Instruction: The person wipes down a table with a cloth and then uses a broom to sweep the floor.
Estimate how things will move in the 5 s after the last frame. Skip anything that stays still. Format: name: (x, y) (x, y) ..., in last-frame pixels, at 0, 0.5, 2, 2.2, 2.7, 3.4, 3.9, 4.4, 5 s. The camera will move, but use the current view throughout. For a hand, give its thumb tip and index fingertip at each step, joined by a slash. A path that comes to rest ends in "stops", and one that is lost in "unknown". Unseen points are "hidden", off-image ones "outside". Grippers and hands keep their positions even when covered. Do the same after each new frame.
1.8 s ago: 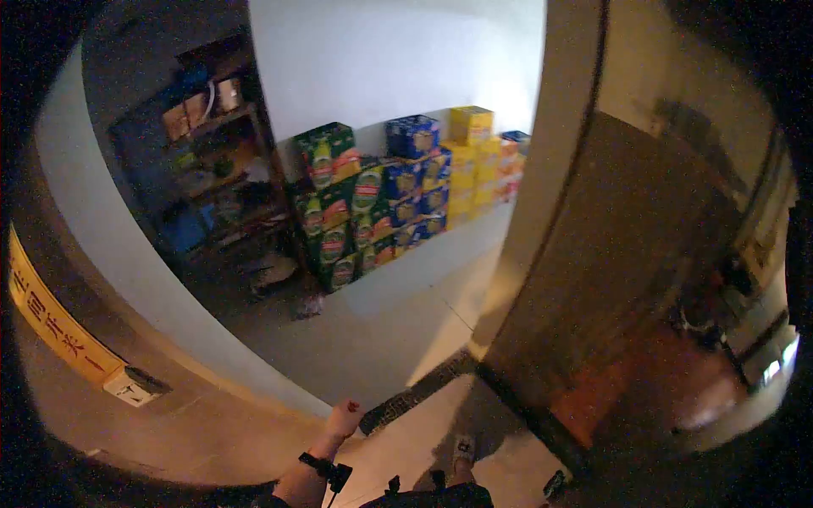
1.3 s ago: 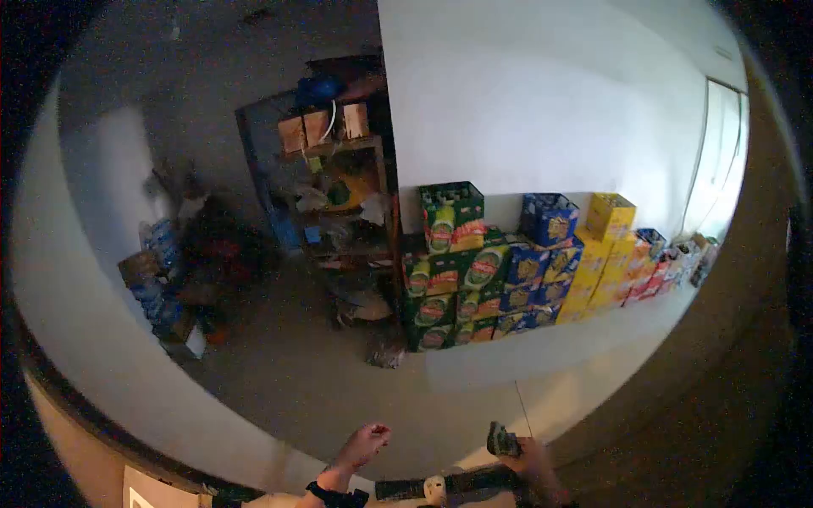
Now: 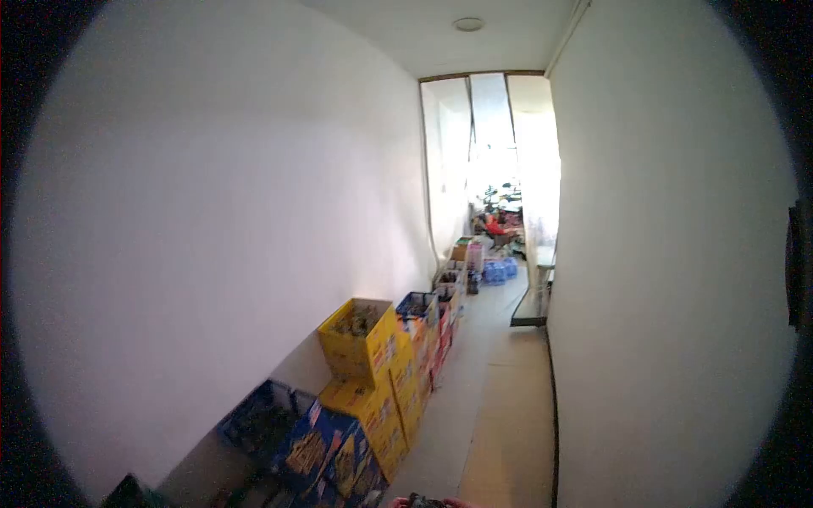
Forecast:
dark green and grey cloth: (429, 502) (494, 373) (486, 248) (492, 242) (501, 230) (532, 222) (556, 218) (564, 223) (580, 238)
left hand: outside/(416, 500) (492, 384)/(490, 378) (484, 246)/(485, 247) (491, 239)/(492, 240) (498, 225)/(499, 227) (532, 219)/(536, 220) (552, 219)/(557, 220) (565, 221)/(569, 223) (579, 236)/(583, 240)
right hand: outside/(434, 502) (494, 391)/(498, 384) (487, 249)/(491, 249) (495, 244)/(498, 244) (505, 231)/(506, 231) (534, 223)/(535, 223) (556, 218)/(556, 219) (562, 224)/(562, 226) (557, 200)/(559, 200)

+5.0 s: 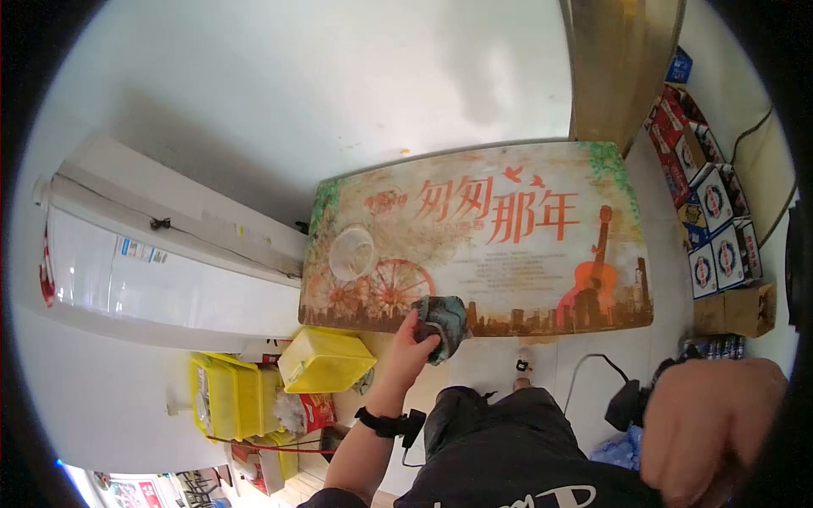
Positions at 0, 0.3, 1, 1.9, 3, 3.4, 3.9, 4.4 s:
dark green and grey cloth: (442, 325) (456, 294) (472, 291) (501, 266) (486, 269) (481, 321) (487, 278) (482, 292)
left hand: (437, 337)/(428, 309) (447, 308)/(447, 273) (444, 284)/(446, 273) (476, 253)/(477, 246) (426, 257)/(428, 262) (429, 297)/(438, 287) (460, 307)/(462, 282) (438, 313)/(440, 294)
right hand: (691, 380)/(667, 419) (506, 279)/(503, 247) (514, 302)/(514, 285) (522, 284)/(518, 265) (527, 289)/(539, 258) (531, 307)/(532, 296) (488, 295)/(488, 270) (496, 314)/(496, 294)

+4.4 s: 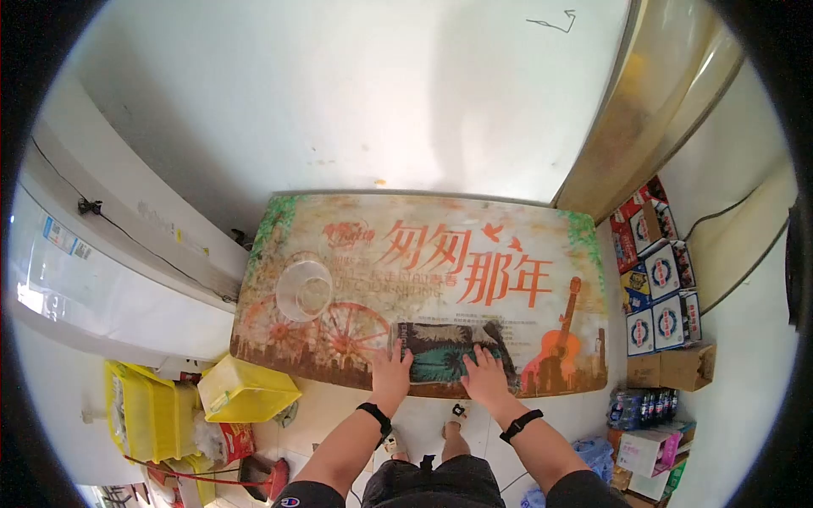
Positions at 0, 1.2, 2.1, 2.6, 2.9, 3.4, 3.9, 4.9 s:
dark green and grey cloth: (451, 352) (439, 283) (462, 337) (464, 281) (458, 231) (475, 326) (464, 261) (456, 239)
left hand: (402, 371)/(405, 350) (424, 303)/(430, 278) (416, 360)/(415, 346) (432, 313)/(430, 289) (406, 344)/(394, 301) (391, 367)/(382, 321) (378, 372)/(380, 326) (376, 373)/(379, 324)
right hand: (465, 376)/(465, 355) (454, 281)/(443, 265) (440, 344)/(440, 319) (444, 283)/(440, 265) (451, 227)/(444, 213) (459, 346)/(457, 326) (451, 259)/(447, 242) (456, 234)/(456, 228)

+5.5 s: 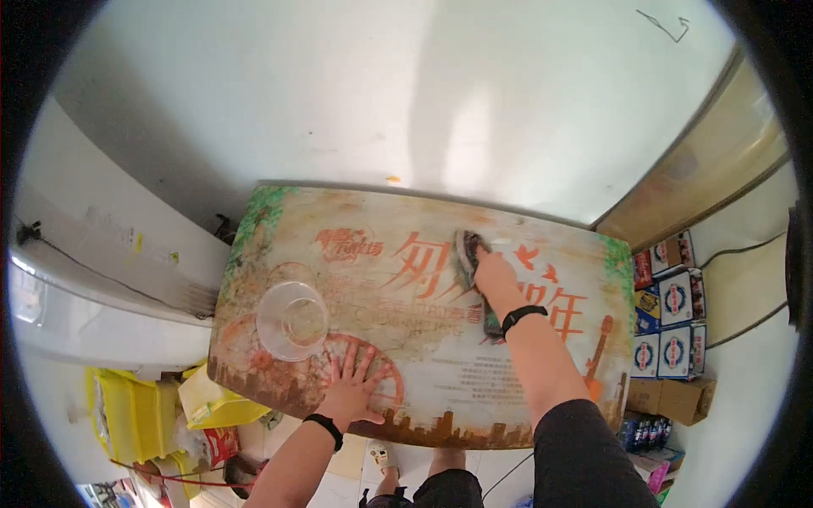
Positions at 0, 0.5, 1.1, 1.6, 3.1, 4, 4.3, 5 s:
dark green and grey cloth: (478, 272) (481, 328) (459, 350) (465, 402) (450, 352) (483, 429) (483, 433) (444, 435)
right hand: (484, 266)/(479, 250) (488, 326)/(481, 310) (459, 359)/(458, 351) (448, 406)/(453, 392) (432, 350)/(445, 343) (464, 430)/(477, 421) (458, 430)/(473, 422) (434, 463)/(428, 454)

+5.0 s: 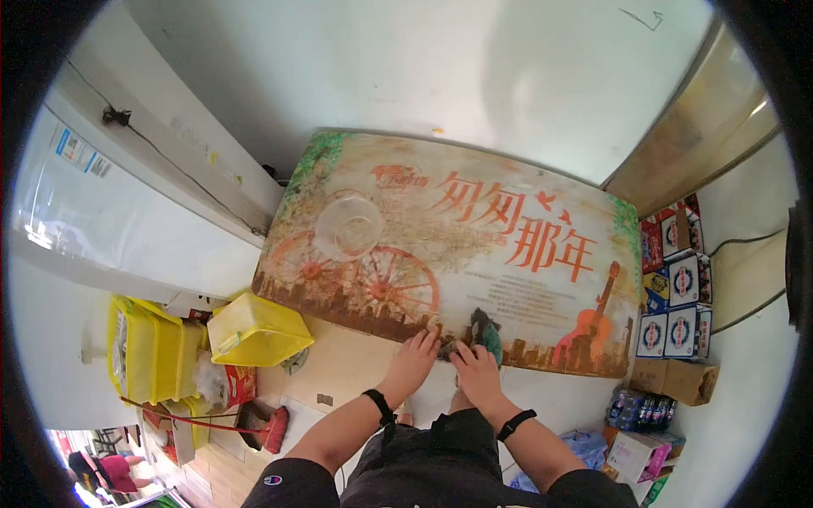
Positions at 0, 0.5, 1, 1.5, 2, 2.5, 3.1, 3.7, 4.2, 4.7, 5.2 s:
dark green and grey cloth: (473, 338) (452, 326) (464, 284) (468, 292) (474, 288) (482, 257) (479, 235) (463, 279) (468, 249) (464, 291) (467, 257)
left hand: (428, 358)/(437, 339) (428, 346)/(431, 328) (442, 299)/(446, 278) (450, 309)/(450, 301) (458, 290)/(456, 286) (462, 257)/(463, 252) (461, 237)/(458, 233) (452, 281)/(449, 276) (456, 247)/(454, 244) (450, 295)/(449, 292) (453, 260)/(452, 255)
right hand: (462, 367)/(457, 356) (448, 348)/(444, 326) (464, 298)/(457, 278) (470, 307)/(466, 298) (479, 299)/(482, 292) (482, 265)/(486, 260) (484, 236)/(486, 228) (471, 286)/(474, 280) (475, 251)/(475, 244) (471, 301)/(473, 293) (472, 262)/(476, 256)

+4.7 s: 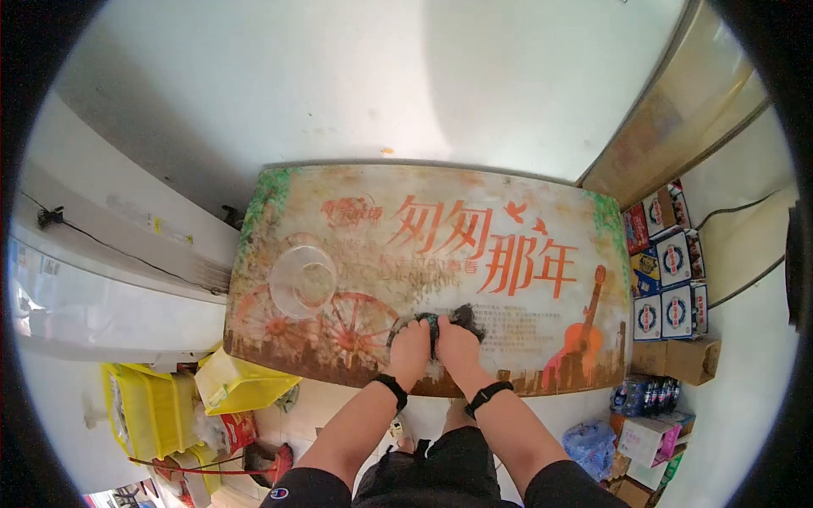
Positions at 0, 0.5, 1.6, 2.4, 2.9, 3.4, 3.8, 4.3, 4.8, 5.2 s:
dark green and grey cloth: (436, 329) (434, 291) (431, 271) (434, 310) (435, 279) (434, 223) (433, 209) (449, 321) (458, 283) (462, 230)
left hand: (422, 336)/(420, 333) (420, 297)/(418, 291) (417, 273)/(414, 272) (423, 314)/(420, 306) (425, 284)/(421, 279) (423, 227)/(420, 223) (421, 224)/(417, 215) (440, 323)/(437, 322) (448, 282)/(445, 281) (452, 229)/(450, 227)
right hand: (444, 339)/(446, 330) (440, 297)/(444, 289) (438, 272)/(437, 266) (441, 312)/(446, 306) (441, 278)/(445, 274) (440, 220)/(442, 216) (439, 207)/(440, 204) (457, 324)/(462, 315) (467, 287)/(471, 278) (469, 228)/(472, 225)

